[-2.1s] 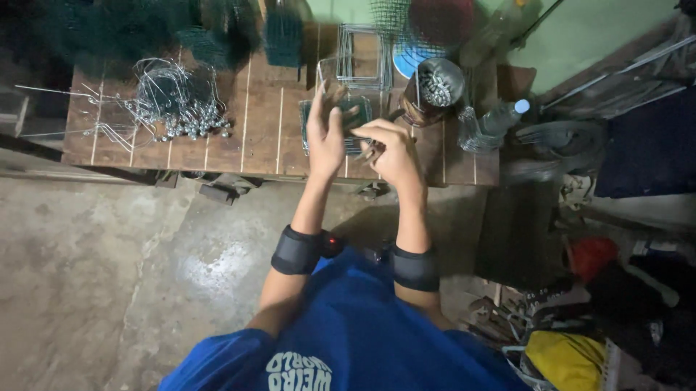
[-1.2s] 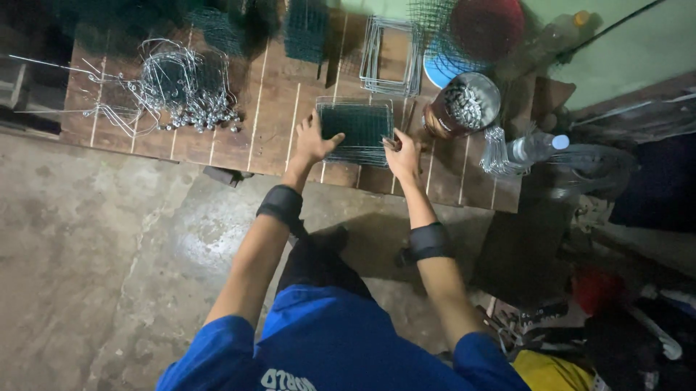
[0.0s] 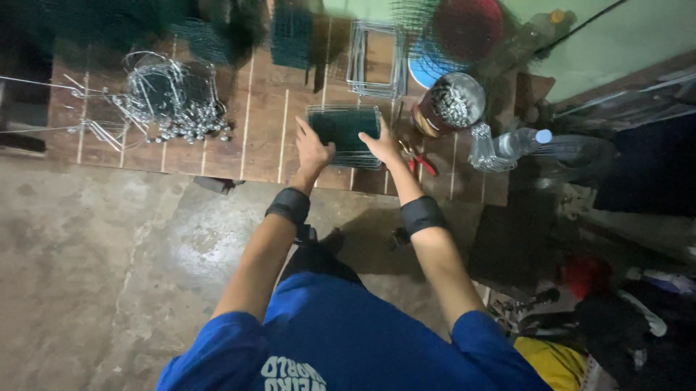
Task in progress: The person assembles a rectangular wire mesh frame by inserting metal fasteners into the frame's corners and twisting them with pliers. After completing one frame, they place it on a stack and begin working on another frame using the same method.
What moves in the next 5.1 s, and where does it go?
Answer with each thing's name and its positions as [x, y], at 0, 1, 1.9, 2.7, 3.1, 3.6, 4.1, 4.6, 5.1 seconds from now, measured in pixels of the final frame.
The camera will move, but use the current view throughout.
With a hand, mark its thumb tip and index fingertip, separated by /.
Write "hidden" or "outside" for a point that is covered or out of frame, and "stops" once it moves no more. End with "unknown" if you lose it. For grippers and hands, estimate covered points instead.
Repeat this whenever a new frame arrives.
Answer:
finished framed mesh panel: [344, 129] [347, 140] [348, 139] [346, 142] [344, 144] [344, 137] [344, 136] [339, 130] [332, 138]
left hand: [330, 144]/[295, 116] [331, 156]/[335, 133] [328, 142]/[336, 138] [326, 139]/[324, 129] [324, 148]/[330, 137] [328, 140]/[325, 130] [318, 150]/[331, 135] [336, 149]/[339, 121] [336, 155]/[334, 127]
right hand: [361, 134]/[383, 113] [361, 153]/[365, 129] [362, 134]/[378, 135] [363, 136]/[377, 125] [357, 127]/[379, 113] [360, 132]/[373, 136] [371, 152]/[361, 127] [370, 114]/[375, 105] [358, 98]/[361, 90]

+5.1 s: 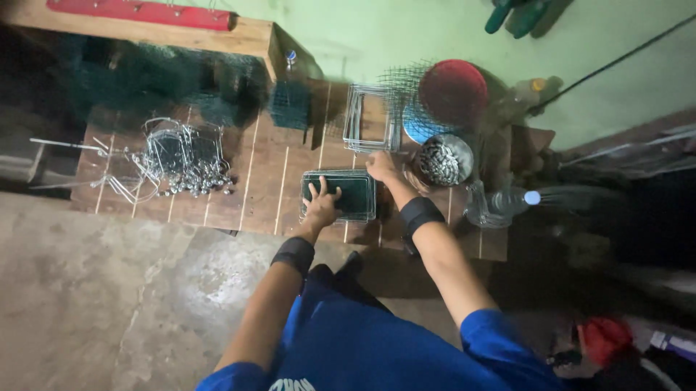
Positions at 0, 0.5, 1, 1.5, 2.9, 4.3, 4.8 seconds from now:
rectangular wire frame: hidden [369, 129] [368, 117] [368, 110] [274, 161] [319, 169] [353, 137]
bunch of green mesh sheets: [428, 96] [428, 96] [428, 96] [428, 96] [428, 96] [428, 96] [437, 108]
left hand: [342, 215]/[342, 188] [339, 222]/[340, 196] [345, 218]/[344, 191] [346, 218]/[344, 191] [218, 151]/[227, 145] [340, 126]/[333, 104] [378, 116]/[364, 100]
right hand: [366, 161]/[369, 154] [372, 160]/[368, 154] [379, 138]/[374, 135] [367, 122]/[364, 118] [308, 198]/[314, 200] [441, 133]/[465, 105] [441, 124]/[456, 109]

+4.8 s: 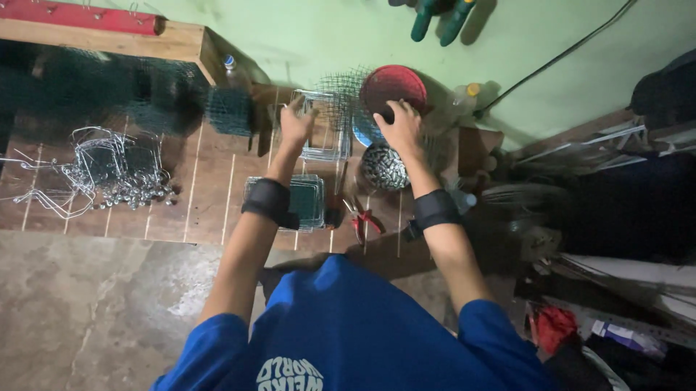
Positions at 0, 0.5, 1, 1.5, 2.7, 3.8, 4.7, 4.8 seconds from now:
rectangular wire frame: [296, 133] [312, 136] [315, 131] [317, 134] [314, 142] [336, 150] [296, 137] [279, 139]
single green mesh sheet: hidden hidden hidden hidden [392, 98] [391, 100] [342, 92] [323, 94]
bunch of green mesh sheets: [375, 100] [374, 96] [390, 92] [389, 93] [372, 83] [382, 90] [381, 62] [376, 72]
left hand: [316, 109]/[302, 95] [333, 110]/[319, 91] [335, 110]/[326, 100] [334, 110]/[325, 99] [330, 109]/[321, 95] [354, 105]/[356, 110] [310, 116]/[308, 106] [296, 119]/[293, 110]
right hand: [377, 115]/[389, 99] [383, 112]/[397, 97] [387, 109]/[400, 91] [385, 114]/[396, 96] [376, 108]/[380, 93] [362, 132]/[390, 93] [400, 94]/[392, 72] [400, 102]/[388, 81]

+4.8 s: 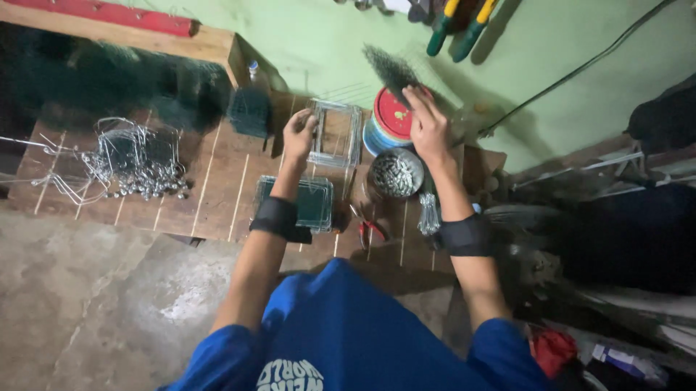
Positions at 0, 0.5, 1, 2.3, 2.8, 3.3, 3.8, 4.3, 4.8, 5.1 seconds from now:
rectangular wire frame: [296, 136] [216, 111] [164, 102] [29, 100] [103, 105] [146, 118] [183, 125] [201, 126] [197, 126] [195, 122]
single green mesh sheet: [343, 96] [287, 56] [252, 46] [257, 69] [210, 107] [139, 113] [175, 123] [193, 125] [190, 125] [187, 121]
bunch of green mesh sheets: [397, 76] [395, 97] [377, 109] [138, 142] stops
left hand: [314, 118]/[311, 109] [233, 95]/[230, 88] [186, 88]/[183, 79] outside outside [45, 138]/[50, 122] [105, 133]/[84, 100] [128, 136]/[118, 121] [119, 135]/[123, 116] [108, 137]/[117, 121]
right hand: [417, 106]/[408, 85] [397, 121]/[390, 104] [382, 144]/[379, 114] [292, 142]/[314, 131] [253, 145]/[267, 130] [232, 146]/[242, 129] [237, 152]/[250, 134] [254, 155]/[268, 138] [266, 155]/[291, 128] [269, 149]/[269, 124]

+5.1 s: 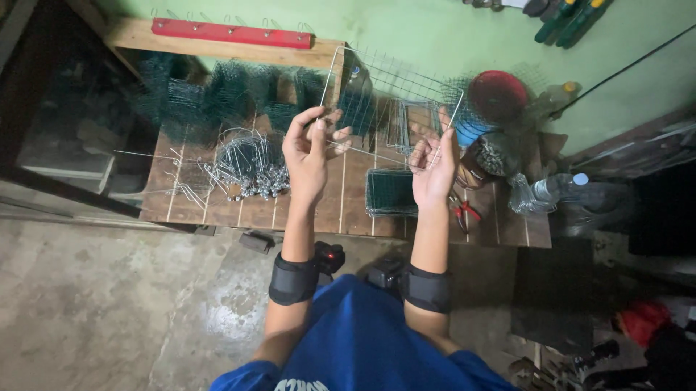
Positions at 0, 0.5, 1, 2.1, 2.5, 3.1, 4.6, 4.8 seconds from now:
rectangular wire frame: [389, 106] [385, 101] [377, 100] [388, 104] [391, 102] [401, 108] [443, 100] [447, 102]
single green mesh sheet: [391, 104] [388, 99] [383, 97] [395, 102] [399, 100] [409, 106] [452, 99] [456, 100]
left hand: [320, 123]/[323, 108] [334, 131]/[320, 104] [328, 128]/[330, 102] [352, 140]/[345, 103] [377, 147]/[371, 115] [392, 156]/[388, 123] [447, 150]/[436, 117] [450, 151]/[438, 119]
right hand: [454, 129]/[442, 108] [456, 124]/[443, 107] [443, 123]/[439, 101] [456, 126]/[448, 107] [459, 127]/[452, 108] [469, 129]/[465, 108] [462, 163]/[482, 146] [462, 161]/[481, 149]

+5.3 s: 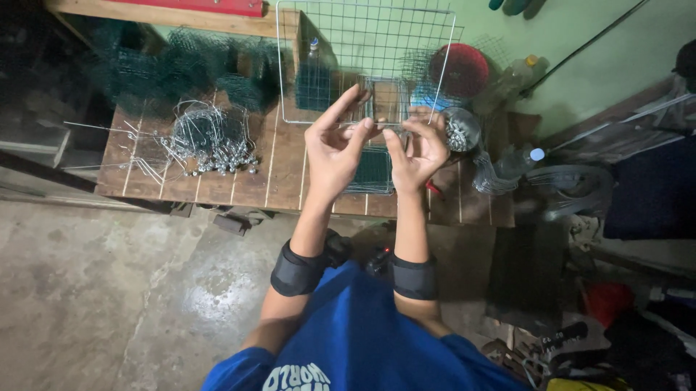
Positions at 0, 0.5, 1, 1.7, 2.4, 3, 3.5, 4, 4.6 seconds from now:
red-handled pliers: [432, 187] [432, 187] [432, 187] [432, 187] [425, 188] [420, 189] [427, 199] [441, 201] [432, 143]
rectangular wire frame: [364, 66] [377, 67] [384, 68] [397, 71] [418, 69] [382, 42] [367, 40] [350, 32] [343, 34]
single green mesh sheet: [374, 63] [387, 64] [394, 65] [406, 67] [426, 66] [391, 37] [376, 34] [359, 27] [353, 29]
left hand: [368, 122]/[357, 86] [378, 122]/[368, 87] [384, 122]/[373, 87] [395, 121]/[389, 87] [412, 112]/[411, 82] [386, 88]/[371, 52] [373, 87]/[356, 51] [361, 83]/[342, 46] [361, 89]/[336, 48]
right hand: [386, 133]/[402, 124] [399, 129]/[441, 113] [402, 130]/[415, 126] [415, 126]/[426, 122] [430, 113]/[446, 119] [418, 190]/[424, 181] [421, 205]/[442, 192] [432, 204]/[439, 203] [416, 145]/[417, 142]

